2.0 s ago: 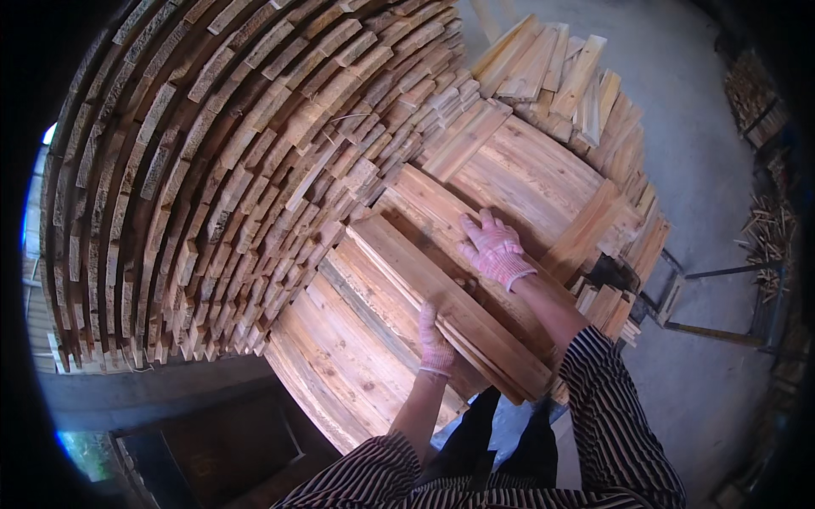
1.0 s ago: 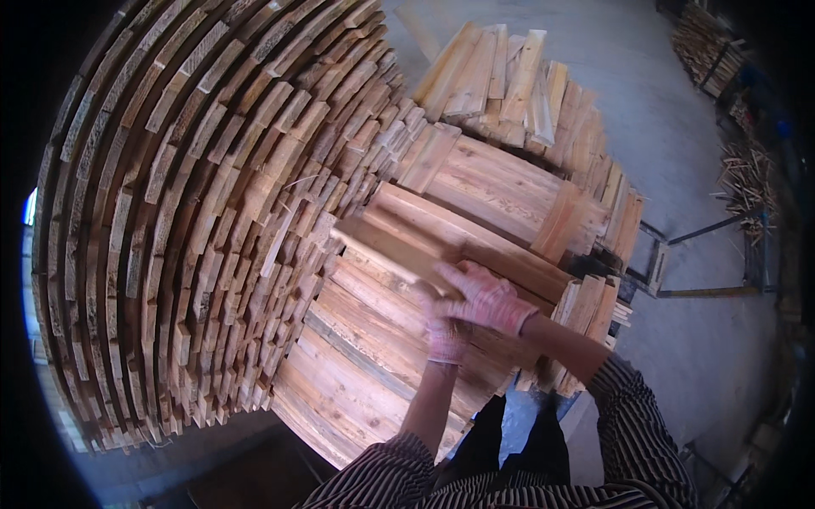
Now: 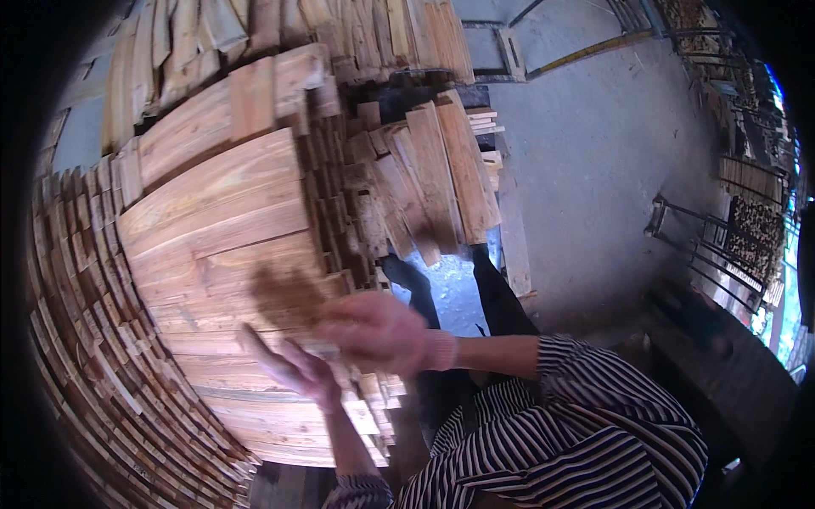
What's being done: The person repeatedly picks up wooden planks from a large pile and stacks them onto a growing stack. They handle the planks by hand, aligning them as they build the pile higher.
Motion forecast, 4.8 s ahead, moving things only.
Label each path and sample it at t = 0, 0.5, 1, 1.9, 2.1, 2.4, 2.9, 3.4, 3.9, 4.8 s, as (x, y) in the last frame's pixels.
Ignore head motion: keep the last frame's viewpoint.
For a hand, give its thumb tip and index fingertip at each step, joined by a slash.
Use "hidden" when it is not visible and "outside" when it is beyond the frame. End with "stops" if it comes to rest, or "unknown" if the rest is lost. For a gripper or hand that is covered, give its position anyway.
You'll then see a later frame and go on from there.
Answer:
bunch of pale wooden planks: (433, 172) (433, 172) (435, 166) (353, 148) (250, 218) (232, 251) (176, 208) (192, 109) (205, 106) (198, 102)
left hand: (284, 341)/(249, 330) (467, 250)/(441, 244) (446, 233)/(441, 235) (442, 204)/(359, 153) (225, 227)/(241, 189) (184, 266)/(198, 223) (158, 232)/(180, 188) (205, 195)/(161, 204) (200, 194)/(161, 196) (516, 276)/(504, 253)
right hand: (342, 355)/(323, 326) (475, 211)/(475, 206) (440, 203)/(461, 190) (431, 228)/(410, 153) (302, 237)/(272, 153) (193, 153)/(179, 124) (187, 248)/(174, 193) (187, 128)/(183, 118) (167, 132)/(160, 117) (514, 211)/(519, 205)

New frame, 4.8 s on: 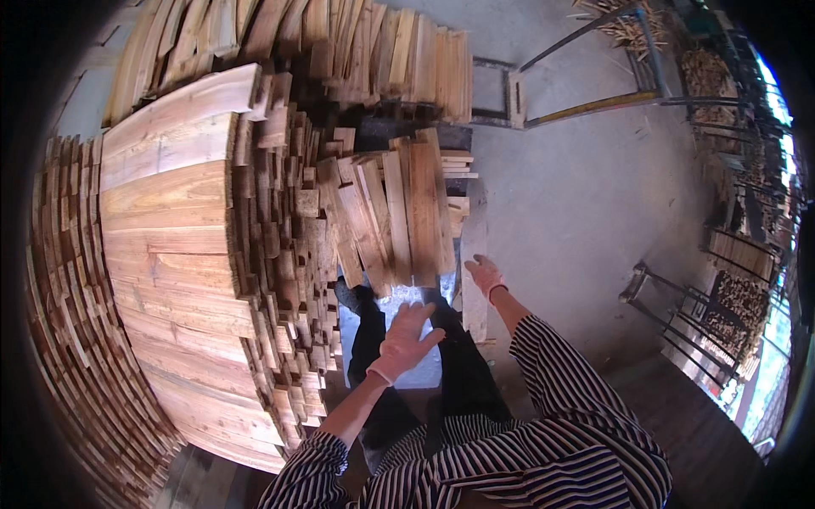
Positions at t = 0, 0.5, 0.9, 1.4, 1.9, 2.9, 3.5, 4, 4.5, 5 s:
reddish wooden plank: (397, 210) (397, 210) (395, 209) (375, 216) (387, 238) (225, 431) (231, 424) (243, 421) (234, 412) (234, 412)
tan wooden plank: (424, 210) (423, 209) (412, 213) (387, 219) (400, 220) (280, 311) (239, 233) (214, 234) (196, 176) (196, 176)
left hand: (438, 332)/(431, 307) (391, 307)/(381, 302) (397, 307)/(387, 304) (370, 265)/(376, 260) (399, 294)/(385, 285) (275, 448)/(236, 439) (272, 434)/(234, 423) (277, 432)/(240, 423) (346, 423)/(317, 407) (391, 272)/(370, 264)
right hand: (464, 263)/(474, 257) (420, 219)/(441, 207) (406, 227)/(428, 218) (380, 232)/(402, 224) (394, 265)/(392, 250) (288, 336)/(291, 315) (273, 208)/(220, 186) (223, 189)/(185, 217) (351, 185)/(374, 137) (427, 235)/(459, 216)

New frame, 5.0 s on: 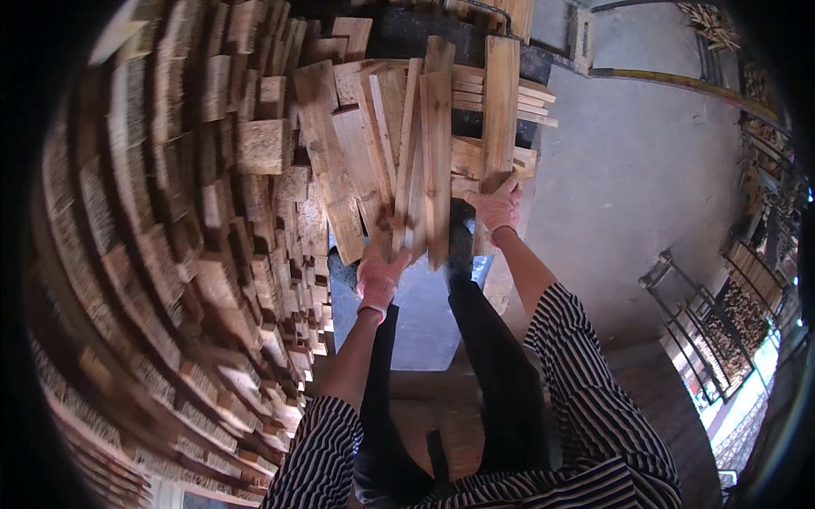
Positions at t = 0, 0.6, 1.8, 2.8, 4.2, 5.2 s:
knotty wooden plank: (498, 134) (437, 143) (435, 295) (103, 379) (122, 348) (122, 348)
long tan wooden plank: (436, 165) (419, 160) (399, 278) hidden hidden hidden
whitish wooden plank: (407, 159) (404, 153) (361, 283) (132, 499) (130, 425) (121, 437)
left hand: (412, 252)/(380, 232) (425, 237)/(404, 231) (431, 378)/(405, 333) (189, 507)/(172, 478) (165, 432)/(140, 421) (165, 443)/(142, 433)
right hand: (471, 196)/(520, 176) (426, 230)/(460, 197) (429, 306)/(406, 301) unknown

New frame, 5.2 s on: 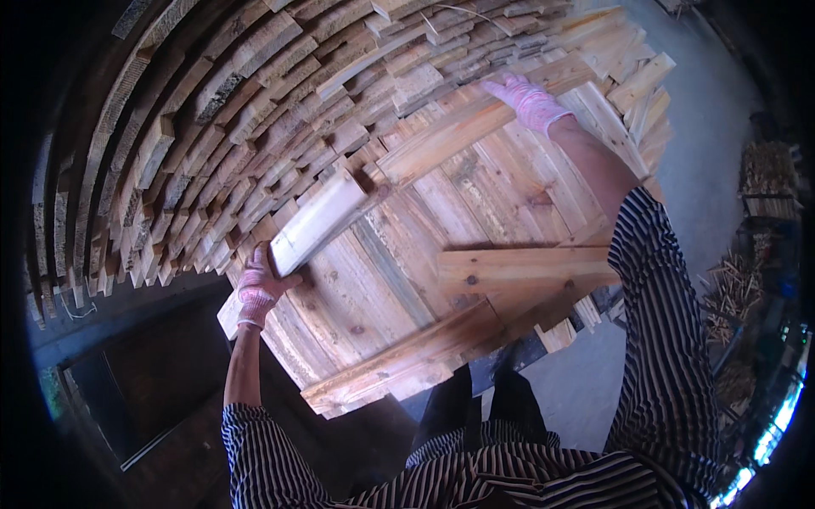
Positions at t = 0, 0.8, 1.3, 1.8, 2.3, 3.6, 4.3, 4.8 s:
knotty wooden plank: (535, 270) (565, 255) (602, 268) stops
long tan wooden plank: (478, 121) (524, 93) stops
whitish wooden plank: (306, 232) (307, 334) (319, 346) stops
brown wooden plank: hidden hidden hidden (529, 271) (529, 271) (554, 329) (569, 360) (555, 345)
bunch of wooden planks: hidden hidden (532, 294) (532, 294) (537, 304) (551, 345) (577, 373) (584, 323)
left hand: (297, 281)/(267, 244) (316, 327)/(287, 330) (470, 402)/(471, 388) (500, 317)/(492, 312) (513, 321)/(506, 314) (532, 345)/(522, 338) (557, 393)/(550, 361) (574, 385)/(551, 341)
right hand: (504, 106)/(481, 86) (533, 274)/(522, 234) (509, 303)/(524, 287) (526, 325)/(531, 324) (518, 325)/(514, 317) (542, 355)/(525, 353) (563, 389)/(551, 378) (569, 407)/(580, 350)

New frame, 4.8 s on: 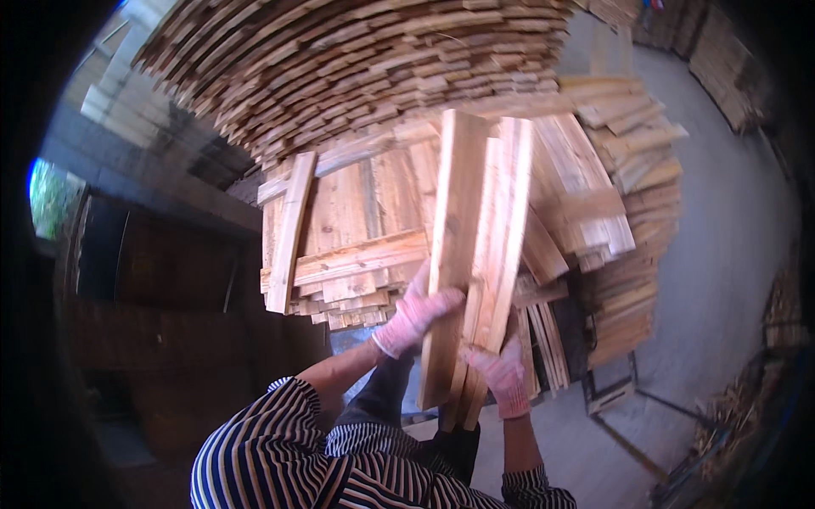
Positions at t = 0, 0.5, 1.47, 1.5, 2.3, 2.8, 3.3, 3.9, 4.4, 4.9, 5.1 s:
knotty wooden plank: (535, 242) (535, 242) (535, 242) (535, 242) (535, 242) (535, 242) (535, 242) (535, 242) (535, 242) (489, 182) (411, 182)
whitish wooden plank: (290, 232) (290, 232) (271, 219) (271, 222) (266, 225) stops
brown wooden plank: (452, 248) (383, 207) (383, 207) (383, 207) (312, 210) (298, 213) stops
bunch of wooden planks: (497, 261) (471, 181) (471, 181) (471, 181) (471, 181) (462, 181) (412, 203) (348, 194) stops
left hand: (461, 295)/(456, 259) (357, 206)/(356, 203) (282, 207)/(267, 209) (280, 210)/(267, 213) (287, 216)/(291, 227) (282, 221)/(288, 227) (278, 223)/(282, 229) (277, 220)/(280, 231) (278, 221)/(280, 234) (272, 221)/(276, 233) (271, 222)/(272, 234)
right hand: (463, 352)/(496, 305) (386, 216)/(419, 172) (289, 237)/(300, 208) (293, 240)/(304, 210) (311, 207)/(326, 186) (435, 184)/(445, 150) (339, 202)/(351, 176) (356, 195)/(380, 167) (384, 182)/(405, 166) (451, 171)/(469, 144) (393, 162)/(414, 147)

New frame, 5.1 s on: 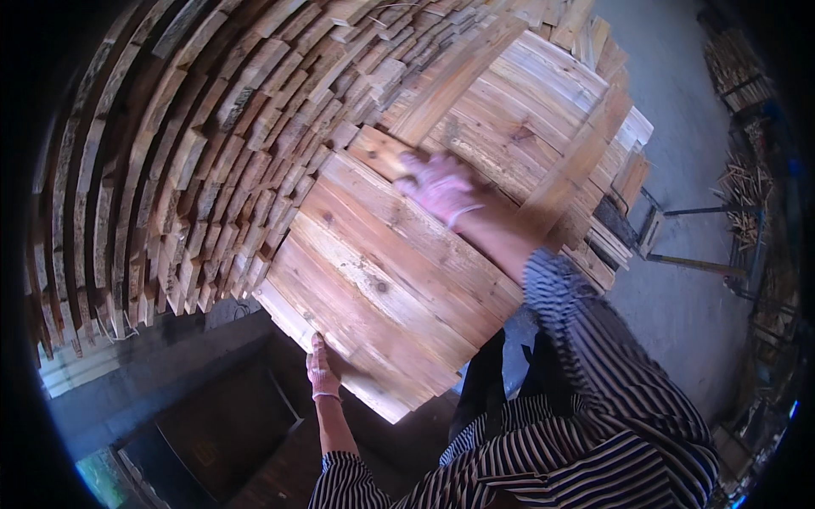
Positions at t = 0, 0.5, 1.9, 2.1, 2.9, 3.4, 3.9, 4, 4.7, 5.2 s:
knotty wooden plank: (446, 193) (472, 211) (472, 211) (472, 211) (472, 211) hidden hidden hidden hidden hidden
pair of wooden planks: hidden (600, 223) (565, 232) (611, 263) (596, 225) (475, 241) (520, 139) (499, 152) (503, 168) hidden
left hand: (315, 337)/(324, 344) (314, 332)/(295, 341) (557, 300)/(555, 307) (579, 311)/(568, 319) (604, 216)/(594, 206) (435, 219)/(453, 207) (486, 187)/(440, 152) (481, 189)/(443, 154) (592, 307)/(584, 291) (552, 258)/(557, 266)
right hand: (410, 186)/(415, 154) (409, 224)/(407, 206) (557, 254)/(555, 255) (616, 273)/(603, 277) (609, 285)/(613, 228) (464, 194)/(463, 158) (502, 154)/(505, 119) (475, 158)/(481, 128) (602, 295)/(605, 291) (588, 263)/(595, 260)

